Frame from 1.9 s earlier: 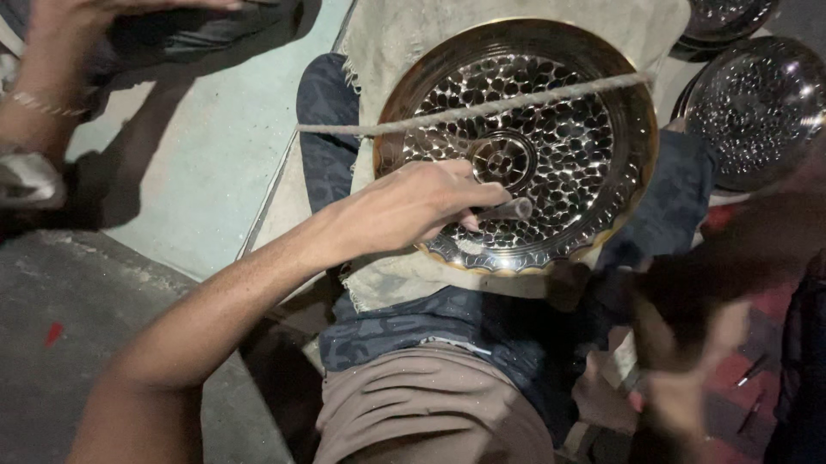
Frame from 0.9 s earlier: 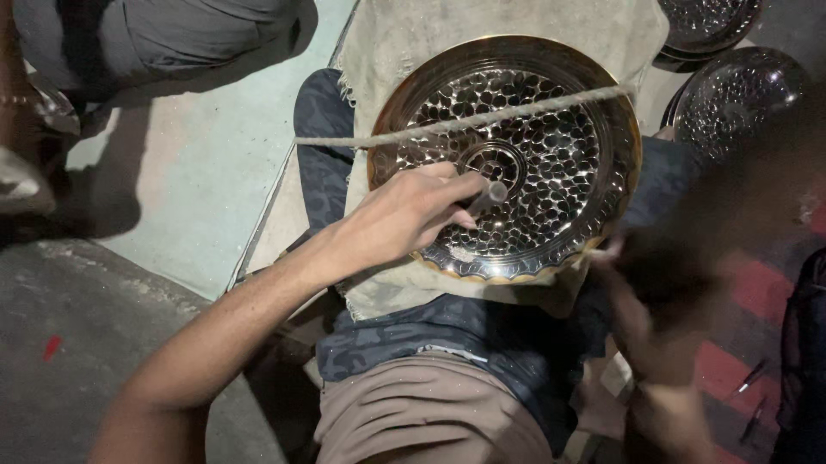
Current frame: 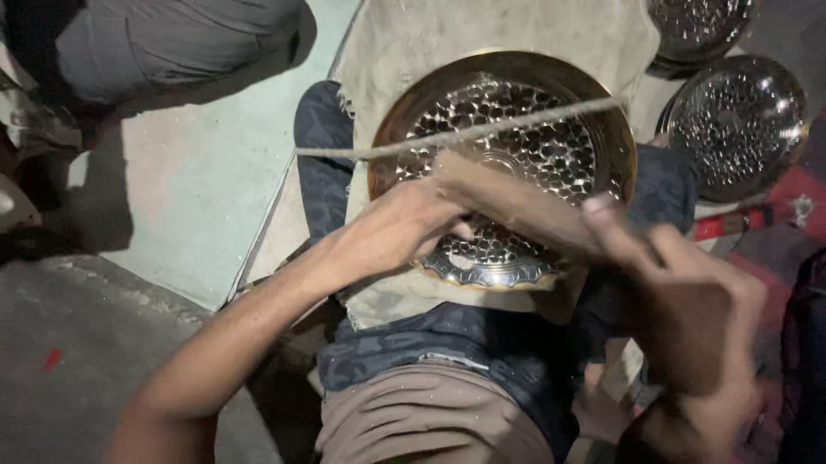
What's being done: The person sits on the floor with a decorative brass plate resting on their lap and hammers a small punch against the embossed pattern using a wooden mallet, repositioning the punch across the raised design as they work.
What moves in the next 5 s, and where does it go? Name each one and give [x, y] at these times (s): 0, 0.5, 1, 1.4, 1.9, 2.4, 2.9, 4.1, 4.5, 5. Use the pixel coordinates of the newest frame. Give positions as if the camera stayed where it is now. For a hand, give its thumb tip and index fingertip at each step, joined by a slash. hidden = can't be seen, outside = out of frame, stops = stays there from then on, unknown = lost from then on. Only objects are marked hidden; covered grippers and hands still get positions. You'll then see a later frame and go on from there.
wooden mallet stick: [529, 213] [531, 205] [531, 214] [536, 214] [663, 289] [514, 147] [436, 181] [470, 175] [594, 114] [639, 117]
left hand: [444, 222]/[474, 220] [441, 217]/[483, 205] [440, 224]/[487, 207] [446, 221]/[482, 209] [441, 222]/[452, 181] [434, 221]/[430, 196] [439, 224]/[433, 217] [436, 220]/[438, 197] [439, 225]/[448, 195] [440, 222]/[456, 191]
right hand: [620, 230]/[669, 213] [619, 256]/[625, 226] [610, 269]/[637, 234] [588, 277]/[612, 242] [551, 303]/[597, 271] [540, 258]/[577, 183] [530, 200]/[506, 140] [570, 209]/[543, 161] [574, 210]/[554, 157] [579, 209]/[608, 146]

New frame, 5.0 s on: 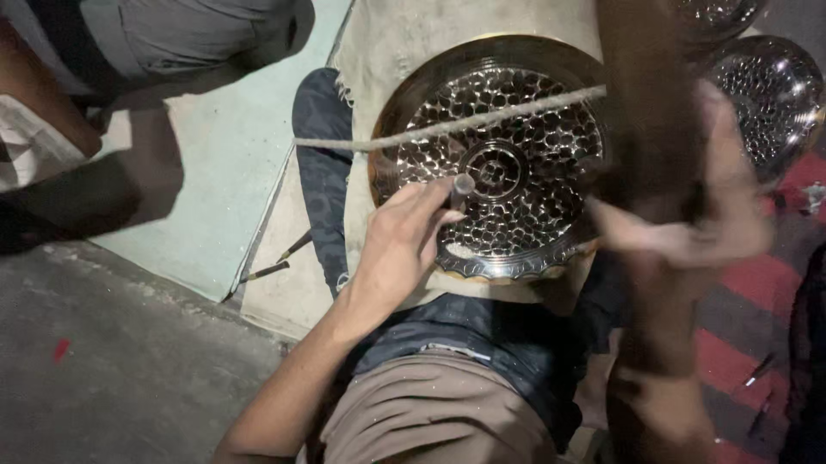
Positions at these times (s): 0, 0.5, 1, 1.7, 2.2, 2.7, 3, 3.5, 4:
wooden mallet stick: [648, 103] [549, 107] [470, 150] [451, 164] [462, 176] [696, 270] [542, 181] [478, 155] [489, 157]
small metal punch: [460, 193] [463, 197] [461, 202] hidden hidden [481, 177] [469, 189] hidden hidden
left hand: [443, 213]/[459, 181] [445, 216]/[461, 183] [439, 218]/[453, 198] [452, 214]/[461, 198] [451, 214]/[464, 205] [479, 202]/[479, 164] [468, 204]/[476, 166] [467, 206]/[479, 194] [469, 207]/[480, 194]
right hand: [585, 199]/[615, 133] [589, 210]/[555, 177] [586, 219]/[562, 184] [569, 203]/[566, 150] [562, 233]/[547, 179] [578, 278]/[646, 255] [610, 242]/[621, 204] [609, 203]/[572, 169] [605, 194]/[575, 160]

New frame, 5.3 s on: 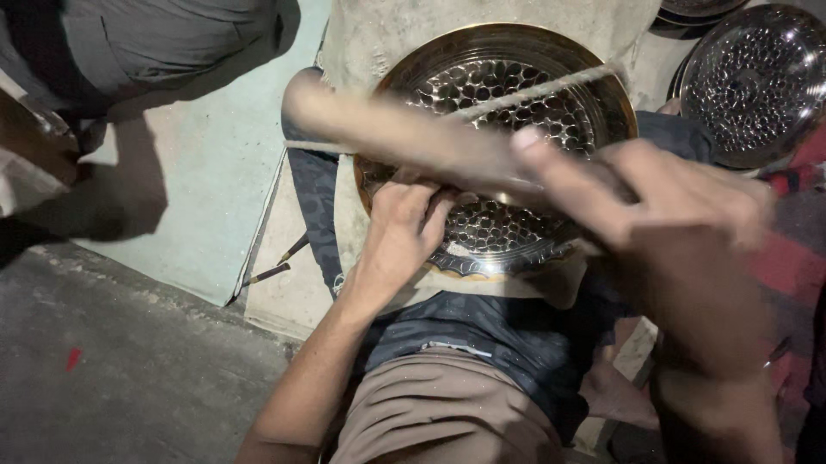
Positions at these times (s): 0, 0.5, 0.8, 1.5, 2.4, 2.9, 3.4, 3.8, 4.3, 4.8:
wooden mallet stick: [439, 144] [447, 95] [473, 135] [477, 122] [573, 101] [457, 94] [461, 138] [585, 93] [470, 151] [510, 128]
small metal punch: hidden [464, 174] [464, 172] [467, 169] [469, 168] [471, 176] [471, 182] [476, 177] [481, 179] [486, 181]
left hand: [453, 197]/[458, 185] [451, 197]/[468, 181] [457, 193]/[460, 169] [462, 187]/[461, 154] [469, 193]/[461, 166] [467, 194]/[463, 182] [465, 197]/[466, 170] [463, 200]/[471, 170] [456, 202]/[475, 185] [468, 196]/[481, 164]
right hand: [586, 187]/[542, 148] [576, 169]/[562, 112] [594, 203]/[555, 168] [620, 166]/[646, 179] [585, 171]/[652, 62] [583, 176]/[578, 115] [593, 169]/[560, 121] [595, 189]/[663, 113] [600, 184]/[550, 155] [629, 186]/[620, 137]

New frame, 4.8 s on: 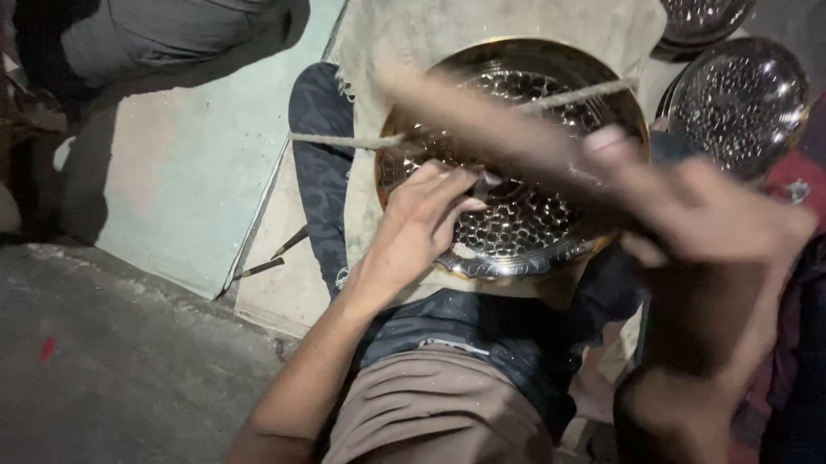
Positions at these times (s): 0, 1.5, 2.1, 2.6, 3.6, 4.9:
wooden mallet stick: [510, 135] [729, 127] [717, 162] [562, 135] [495, 110] [466, 173]
small metal punch: [484, 186] [407, 203] [457, 187] [454, 191] [453, 195] [458, 208]
embossed brass plate: [511, 159] [496, 138] [486, 145] stops
left hand: [465, 200]/[480, 169] [424, 197]/[433, 174] [455, 212]/[449, 177] [453, 218]/[449, 187] [443, 219]/[445, 192] [447, 222]/[454, 192]
right hand: [621, 197]/[613, 150] [595, 207]/[634, 196] [604, 209]/[641, 207] [563, 221]/[650, 159] [568, 205]/[570, 163] [562, 231]/[564, 179]

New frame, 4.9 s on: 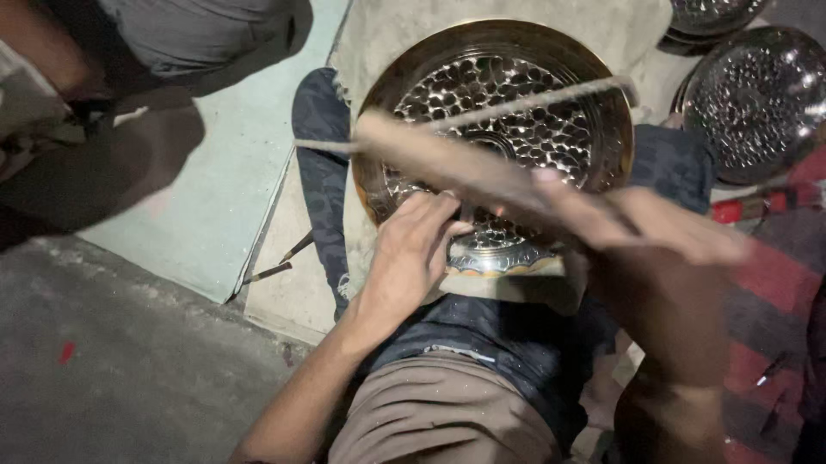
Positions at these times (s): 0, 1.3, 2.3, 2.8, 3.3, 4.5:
wooden mallet stick: [471, 174] [453, 176] [611, 114] [606, 115] [642, 113] [520, 199]
small metal punch: [465, 210] [449, 215] [440, 207] [442, 208] [444, 205] [449, 219]
left hand: [454, 224]/[460, 194] [450, 226]/[441, 210] [451, 230]/[439, 213] [447, 234]/[439, 208] [446, 230]/[437, 199] [440, 238]/[443, 202]
right hand: [570, 231]/[570, 178] [559, 216]/[528, 166] [590, 192]/[668, 90] [613, 154]/[600, 140] [610, 174]/[600, 137] [609, 214]/[590, 190]

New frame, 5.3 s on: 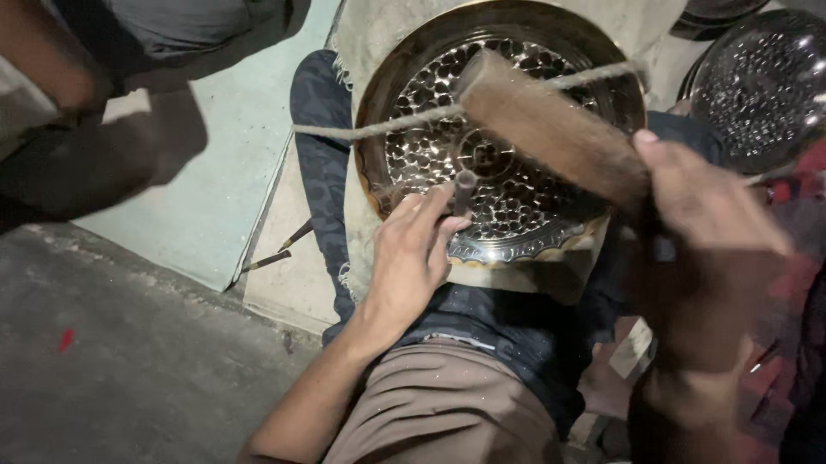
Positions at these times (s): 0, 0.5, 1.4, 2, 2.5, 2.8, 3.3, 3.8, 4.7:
wooden mallet stick: [561, 135] [595, 129] [594, 93] [490, 153] [514, 189] [501, 191] [600, 136] [525, 102] [486, 179]
small metal punch: [462, 192] [432, 194] [434, 193] [437, 197] [432, 210] [430, 210] [424, 194] [426, 196] [430, 206]
left hand: [448, 222]/[451, 183] [443, 220]/[430, 184] [439, 217]/[432, 190] [430, 225]/[432, 197] [443, 223]/[431, 200] [439, 224]/[433, 196] [437, 217]/[422, 188] [436, 219]/[426, 188] [427, 225]/[426, 202]
right hand: [626, 188]/[609, 162] [609, 183]/[691, 111] [602, 159]/[625, 87] [590, 197]/[555, 152] [590, 206]/[574, 171] [609, 210]/[590, 178] [629, 191]/[679, 136] [606, 167]/[674, 80] [599, 189]/[555, 154]

